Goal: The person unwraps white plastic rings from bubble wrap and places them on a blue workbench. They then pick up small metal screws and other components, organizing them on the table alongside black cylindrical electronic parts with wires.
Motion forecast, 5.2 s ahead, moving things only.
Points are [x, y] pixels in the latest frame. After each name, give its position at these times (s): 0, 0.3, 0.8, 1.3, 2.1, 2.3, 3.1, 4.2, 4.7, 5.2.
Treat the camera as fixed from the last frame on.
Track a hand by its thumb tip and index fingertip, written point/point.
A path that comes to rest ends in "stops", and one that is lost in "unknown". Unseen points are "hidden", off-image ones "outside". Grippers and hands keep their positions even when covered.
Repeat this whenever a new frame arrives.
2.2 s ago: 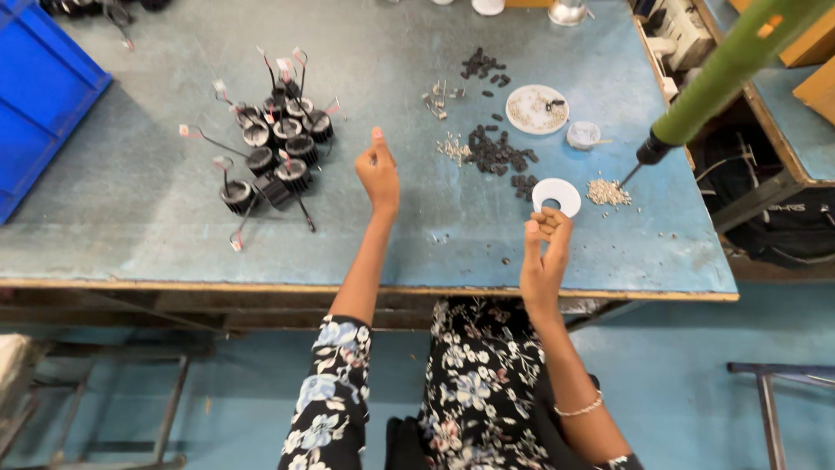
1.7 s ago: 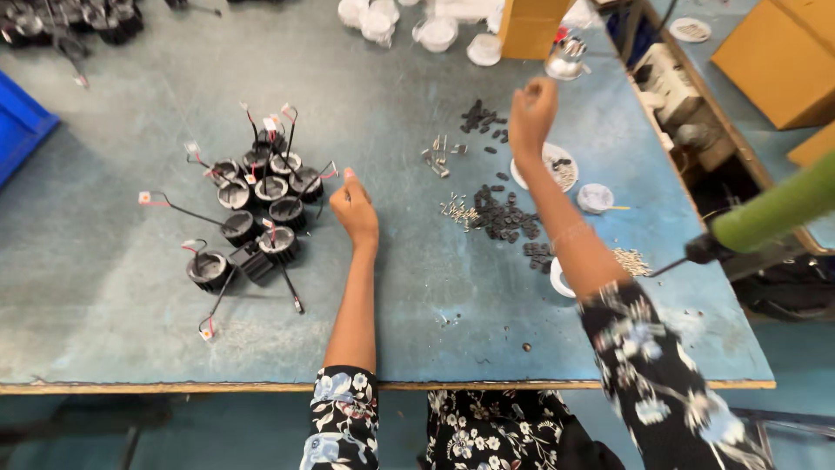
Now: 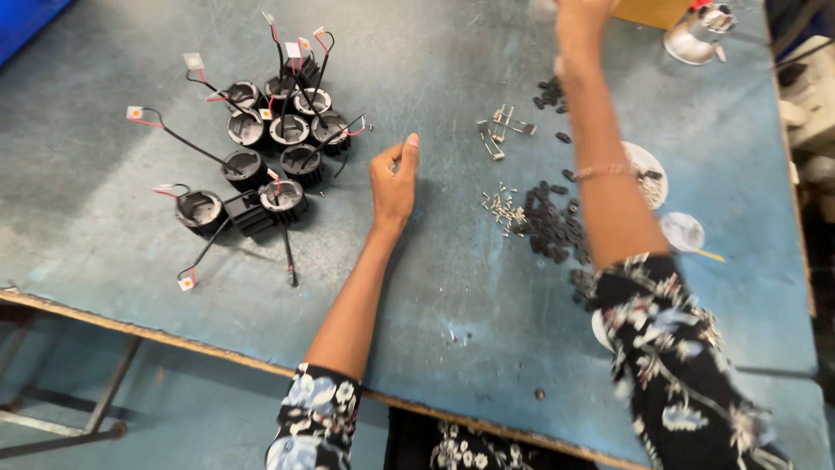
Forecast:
white plastic ring: hidden [466, 190] [509, 355] [474, 350] [473, 328] [467, 316] [480, 326] [587, 381] [489, 342] [482, 354]
clear plastic wrap: hidden [467, 193] [470, 347] [451, 362] [484, 341] [491, 332] [494, 341] [475, 341] [465, 335] [486, 319]
left hand: [414, 140]/[407, 173] [429, 160]/[432, 183] [492, 376]/[487, 357] [472, 379]/[458, 363] [466, 375]/[455, 349] [465, 377]/[446, 348] [458, 386]/[448, 371] [431, 362]/[423, 361] [464, 377]/[448, 339] [479, 405]/[461, 337]

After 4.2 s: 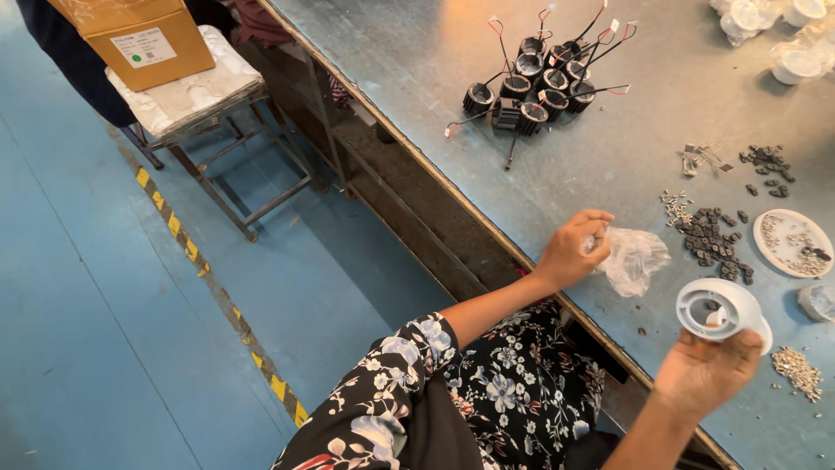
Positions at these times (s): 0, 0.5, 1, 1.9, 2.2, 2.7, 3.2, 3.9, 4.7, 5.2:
white plastic ring: [720, 312] [644, 262] [639, 263] [639, 267] [644, 270] [646, 268] [646, 269] [651, 276] [650, 278] [651, 288]
clear plastic wrap: [631, 257] [623, 253] [654, 242] [659, 250] [665, 253] [659, 248] [662, 249] [666, 254] [665, 257] [662, 267]
left hand: [608, 240]/[599, 239] [621, 266]/[625, 235] [625, 286]/[643, 231] [623, 287]/[640, 241] [622, 286]/[645, 242] [622, 283]/[643, 241] [620, 282]/[647, 242] [624, 286]/[654, 248] [621, 287]/[648, 254] [623, 296]/[650, 265]
right hand: [742, 330]/[730, 320] [638, 280]/[647, 278] [636, 290]/[652, 274] [636, 294]/[675, 266] [636, 295]/[677, 270] [638, 295]/[671, 268] [643, 303]/[669, 271] [610, 289]/[663, 268] [616, 295]/[663, 267] [665, 290]/[653, 285]

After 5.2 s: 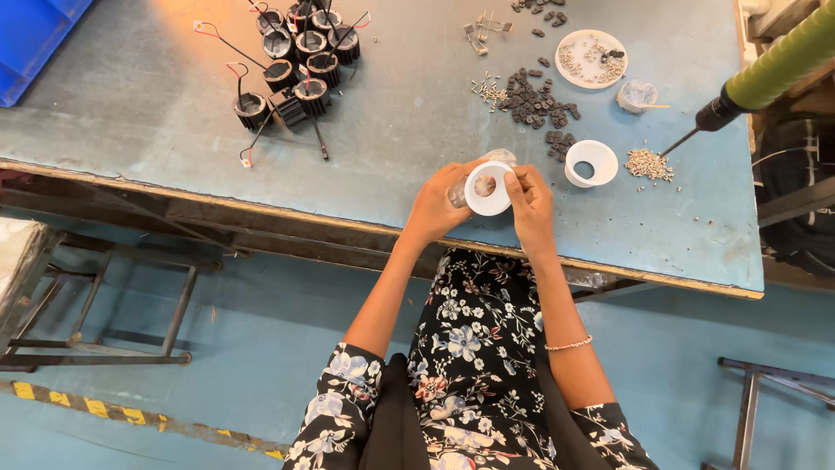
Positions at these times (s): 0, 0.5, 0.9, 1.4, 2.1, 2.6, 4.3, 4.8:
white plastic ring: [489, 188] [539, 177] [603, 156] [597, 152] [593, 147] stops
clear plastic wrap: [493, 159] [476, 181] [476, 181] [478, 178] [490, 198] [476, 186] [478, 188] [482, 164]
left hand: [481, 204]/[483, 164] [477, 187]/[464, 173] [471, 183]/[458, 178] [473, 180]/[458, 176] [473, 199]/[452, 191] [437, 197]/[437, 187] unknown
right hand: [508, 176]/[500, 177] [560, 167]/[567, 169] [590, 171]/[606, 161] [571, 178]/[577, 166] [504, 216]/[516, 208] [516, 211]/[518, 194] [480, 219]/[478, 202] [471, 209]/[472, 180]

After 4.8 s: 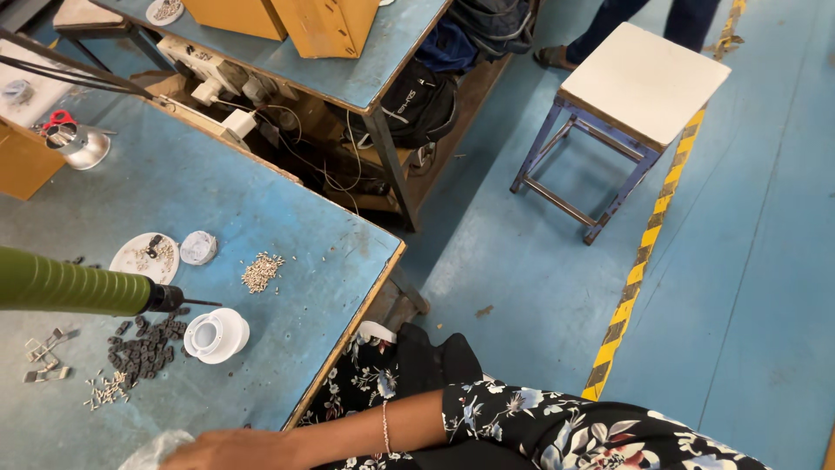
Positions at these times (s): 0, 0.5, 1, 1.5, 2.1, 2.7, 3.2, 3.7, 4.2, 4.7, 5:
clear plastic wrap: [157, 453] outside outside outside outside outside outside outside outside outside outside
right hand: outside/[170, 469] outside outside outside outside [340, 438]/[326, 419] [363, 378]/[355, 383] [445, 319]/[443, 306] [339, 450]/[327, 432] [10, 417]/[11, 406] [24, 290]/[2, 275]

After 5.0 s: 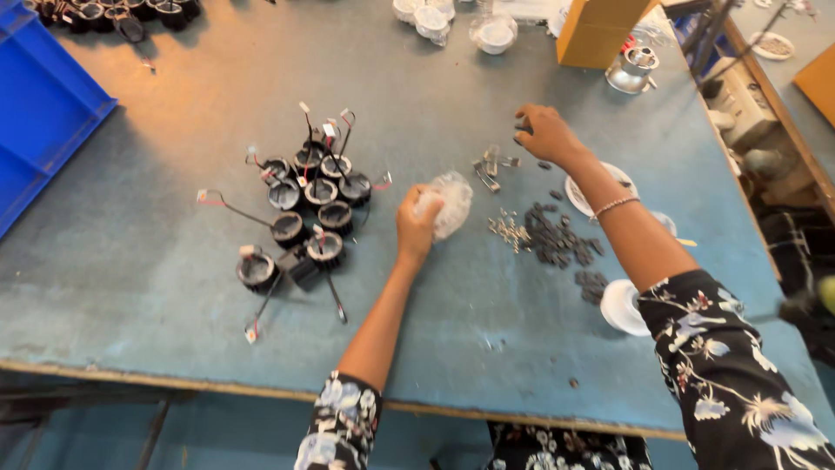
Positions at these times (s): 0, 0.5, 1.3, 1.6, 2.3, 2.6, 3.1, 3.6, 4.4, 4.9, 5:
clear plastic wrap: [446, 204] [452, 209] [449, 207] [454, 203] [442, 179] [459, 188] [452, 226] [442, 332] [463, 397] [472, 397] [472, 393]
white plastic ring: [494, 34] [494, 34] [481, 51] [483, 65] [517, 271] [557, 340] [561, 354] [540, 355] [546, 412] [531, 369] [525, 372]
clear plastic wrap: [493, 33] [493, 33] [478, 52] [483, 63] [521, 253] [564, 327] [555, 340] [529, 343] [543, 392] [535, 346] [527, 349]
left hand: [439, 200]/[437, 195] [448, 213]/[441, 199] [444, 211]/[438, 200] [448, 209]/[439, 196] [434, 184]/[425, 174] [450, 192]/[442, 180] [447, 228]/[435, 214] [432, 331]/[432, 326] [466, 371]/[463, 367] [498, 385]/[486, 341] [492, 379]/[484, 339]
right hand: [518, 136]/[519, 116] [496, 83]/[500, 54] [483, 70]/[495, 57] [483, 86]/[494, 67] [553, 253]/[563, 252] [580, 341]/[585, 338] [539, 351]/[554, 345] [545, 346]/[541, 340] [544, 368]/[558, 363] [581, 319]/[553, 319] [567, 332]/[535, 327]

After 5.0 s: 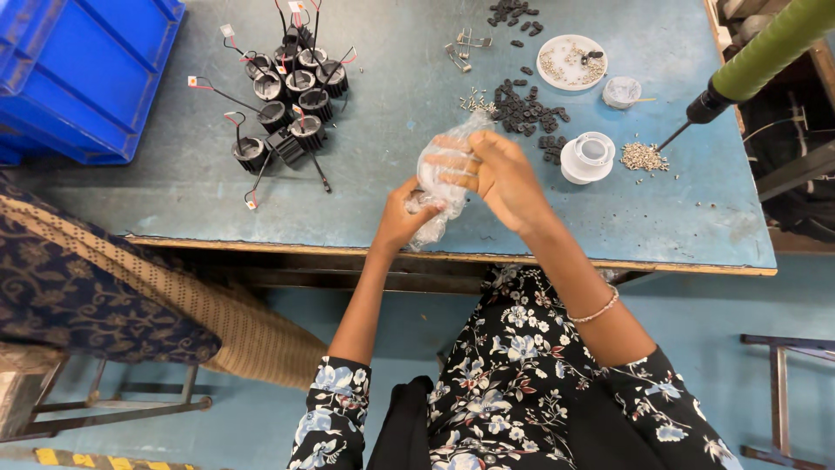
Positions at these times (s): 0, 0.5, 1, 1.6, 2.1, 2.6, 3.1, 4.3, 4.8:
clear plastic wrap: [427, 222] [424, 225] [415, 218] [416, 205] [424, 212] [432, 226] [427, 226] [435, 219] [436, 215]
white plastic ring: [444, 170] [446, 188] [464, 184] [512, 171] [467, 188] [464, 195] [457, 205] [565, 200] [563, 197]
clear plastic wrap: [451, 161] [463, 183] [485, 188] [455, 177] [434, 201] [436, 216] [431, 217] [463, 203] [464, 198]
left hand: [440, 207]/[437, 181] [438, 210]/[439, 189] [415, 186]/[425, 191] [411, 179]/[412, 182] [428, 199]/[422, 179] [451, 213]/[447, 180] [438, 195]/[442, 188] [436, 204]/[451, 193] [435, 201]/[451, 193]
right hand: [476, 138]/[455, 140] [467, 186]/[475, 172] [481, 182]/[483, 178] [527, 165]/[528, 172] [476, 179]/[475, 193] [477, 188]/[477, 204] [469, 196]/[478, 211] [580, 197]/[585, 206] [588, 180]/[605, 144]

